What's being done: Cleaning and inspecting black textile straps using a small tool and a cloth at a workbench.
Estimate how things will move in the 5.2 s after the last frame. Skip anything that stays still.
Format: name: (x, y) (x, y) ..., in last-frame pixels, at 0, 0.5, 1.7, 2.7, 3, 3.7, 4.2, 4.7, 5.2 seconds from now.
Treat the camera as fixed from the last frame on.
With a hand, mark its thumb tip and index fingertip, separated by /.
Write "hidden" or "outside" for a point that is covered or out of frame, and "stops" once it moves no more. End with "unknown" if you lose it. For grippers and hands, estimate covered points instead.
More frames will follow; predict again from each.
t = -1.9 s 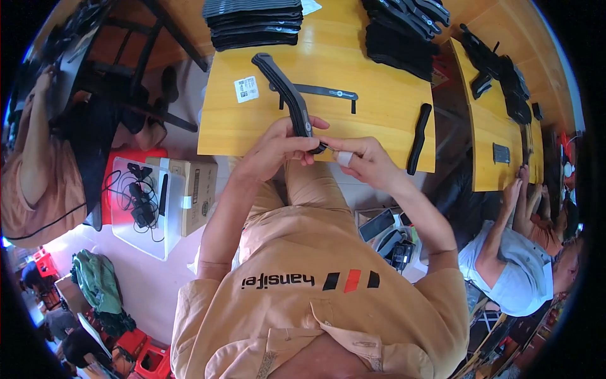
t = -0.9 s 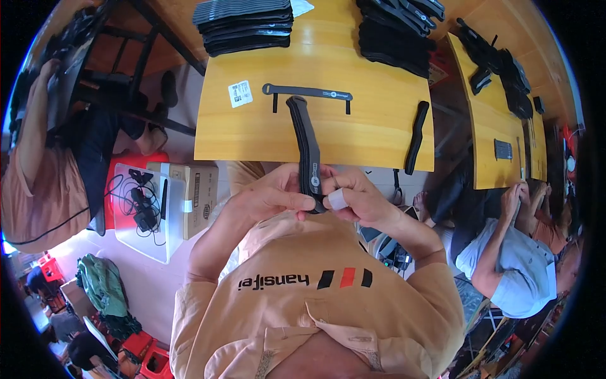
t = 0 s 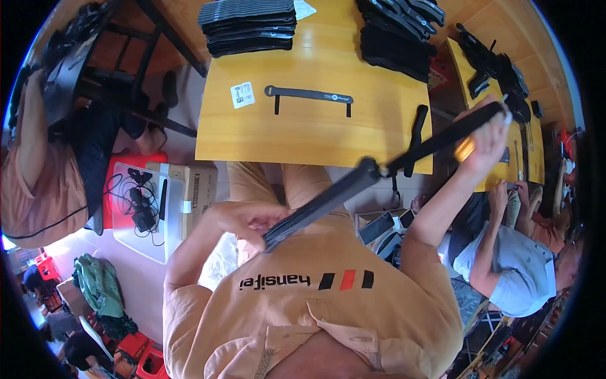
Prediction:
bundle of black straps: (322, 204) (212, 130) (230, 109) stops
black strap with logo: (440, 140) (426, 63) (334, 140) (316, 136) (306, 116) (307, 100) stops
small orange-handled screwdriver: (470, 144) hidden (393, 160) (381, 144) (376, 126) (369, 110) stops
left hand: (264, 256)/(289, 236) (228, 163)/(233, 149) (339, 150)/(341, 147) (289, 140)/(286, 139) (271, 112)/(269, 113) (273, 97)/(269, 98) stops
right hand: (509, 112)/(502, 119) (453, 95)/(452, 94) (371, 153)/(365, 144) (366, 135)/(362, 135) (358, 122)/(356, 122) (354, 107)/(353, 106) (354, 106)/(354, 106) stops

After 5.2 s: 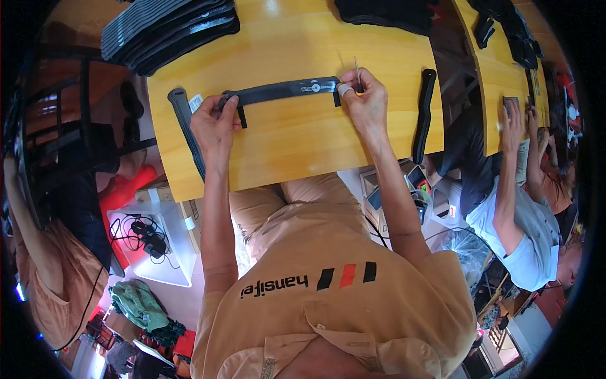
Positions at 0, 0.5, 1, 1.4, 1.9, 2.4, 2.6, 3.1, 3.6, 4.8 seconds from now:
small orange-handled screwdriver: (360, 86) (356, 84) (354, 85) (352, 84) (351, 83) (347, 79) (347, 79) (354, 79) (363, 79) (327, 107)
left hand: (234, 98)/(232, 100) (234, 97)/(231, 99) (234, 97)/(231, 99) (234, 97)/(230, 99) (234, 95)/(229, 101) (234, 94)/(224, 96) (233, 94)/(221, 93) (309, 110)/(300, 85) (326, 115)/(314, 82) (283, 115)/(252, 84)
right hand: (343, 86)/(344, 81) (342, 84)/(344, 81) (342, 84)/(344, 81) (342, 83)/(344, 81) (341, 82)/(343, 81) (341, 80)/(339, 77) (340, 79)/(339, 75) (342, 76)/(339, 76) (347, 74)/(342, 72) (334, 107)/(325, 87)

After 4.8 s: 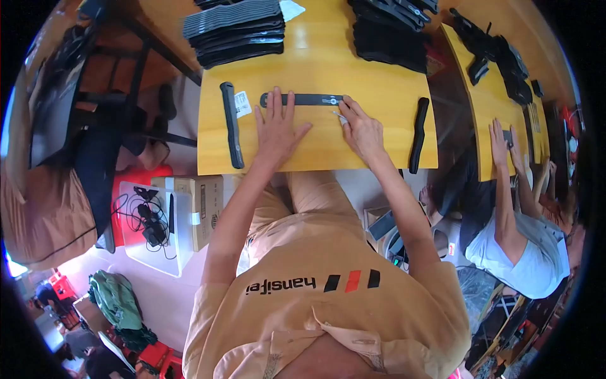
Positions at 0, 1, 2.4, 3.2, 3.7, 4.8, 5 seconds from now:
bundle of black straps: (232, 125) (254, 130) (242, 118) (250, 178) (232, 167) (248, 112) (255, 114)
small orange-handled screwdriver: (343, 120) (311, 187) (329, 176) (330, 185) (319, 171) stops
left hand: (307, 122)/(288, 92) (268, 140)/(272, 137) (281, 136)/(279, 125) (300, 155)/(289, 137) (287, 155)/(277, 138) (271, 134)/(280, 127) (273, 134)/(283, 128)
right hand: (348, 121)/(343, 104) (289, 168)/(286, 148) (330, 174)/(316, 140) (321, 167)/(309, 137) (315, 167)/(303, 134) (319, 166)/(303, 140) (324, 165)/(301, 142)

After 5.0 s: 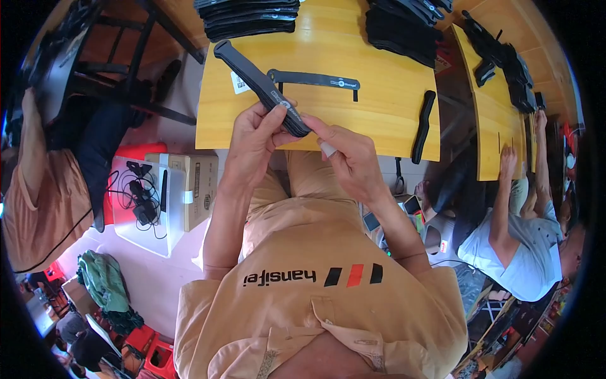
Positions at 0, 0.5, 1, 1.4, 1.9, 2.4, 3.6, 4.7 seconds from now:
bundle of black straps: (262, 87) (283, 91) (291, 101) (299, 112) (309, 114) (320, 122) (341, 169) (321, 152)
black strap with logo: hidden hidden hidden hidden hidden hidden (368, 156) (348, 146)
small orange-handled screwdriver: (329, 152) (343, 163) (339, 163) (376, 150) (345, 156) hidden (391, 158) (370, 158)
left hand: (281, 106)/(291, 102) (302, 127)/(306, 112) (309, 132)/(312, 120) (317, 147)/(320, 122) (325, 152)/(326, 130) (326, 165)/(337, 138) (307, 217)/(342, 192) (312, 145)/(328, 149)
right hand: (331, 144)/(309, 117) (335, 155)/(312, 132) (335, 158)/(318, 132) (355, 132)/(347, 127) (327, 169)/(329, 163) (334, 168)/(336, 178) (395, 123)/(393, 141) (379, 126)/(371, 139)

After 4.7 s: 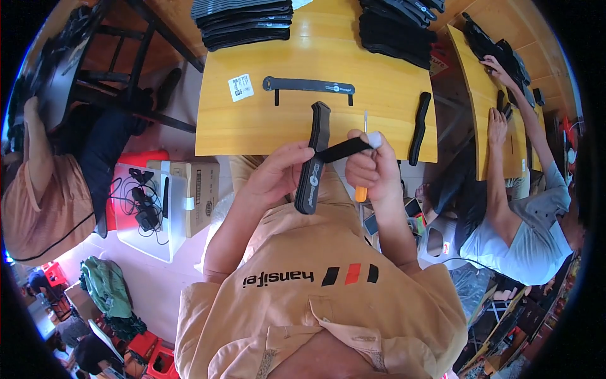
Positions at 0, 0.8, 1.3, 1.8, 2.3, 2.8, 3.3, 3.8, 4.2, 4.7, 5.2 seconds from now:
bundle of black straps: (315, 156) (290, 184) (233, 123) (226, 119) stops
black strap with logo: (341, 150) (468, 29) (395, 36) (354, 75) (301, 136) (308, 105) (309, 92) stops
small orange-handled screwdriver: (364, 161) (462, 74) (429, 82) (424, 106) (386, 137) (383, 111) (373, 100) stops
left hand: (306, 150)/(322, 153) (268, 206)/(290, 196) (237, 130)/(242, 125) (221, 124)/(213, 119) (294, 124)/(309, 120) (262, 102)/(264, 98) (267, 89)/(267, 87) stops
right hand: (371, 129)/(364, 142) (485, 52)/(484, 62) (419, 77)/(422, 77) (405, 96)/(405, 88) (357, 137)/(358, 125) (360, 107)/(362, 105) (354, 97)/(355, 95) stops

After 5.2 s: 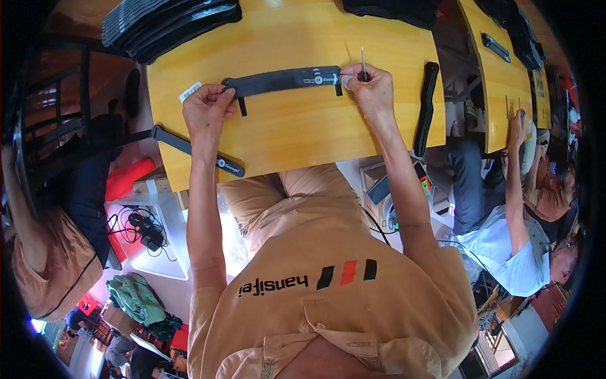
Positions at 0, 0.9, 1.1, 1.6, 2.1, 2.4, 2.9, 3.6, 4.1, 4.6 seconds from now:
bundle of black straps: (189, 149) (189, 149) (189, 149) (189, 149) (189, 149) (189, 149) (189, 149) (189, 149) (189, 149) (206, 154)
small orange-handled screwdriver: (365, 77) (362, 75) (362, 76) (359, 73) (357, 72) (356, 72) (341, 95) (325, 99) (323, 130) hidden
left hand: (231, 90)/(228, 90) (231, 89)/(228, 89) (231, 88)/(227, 88) (231, 87)/(227, 88) (230, 86)/(216, 82) (229, 86)/(216, 83) (285, 97)/(269, 67) (288, 110)/(256, 77) (164, 152)/(168, 143) (221, 177)/(231, 168)
right hand: (345, 78)/(343, 75) (344, 76)/(343, 74) (344, 77)/(343, 74) (344, 75)/(342, 73) (341, 74)/(341, 73) (341, 74)/(341, 73) (337, 90)/(333, 76) (324, 101)/(323, 76) (313, 134)/(310, 110) (246, 166)/(236, 149)

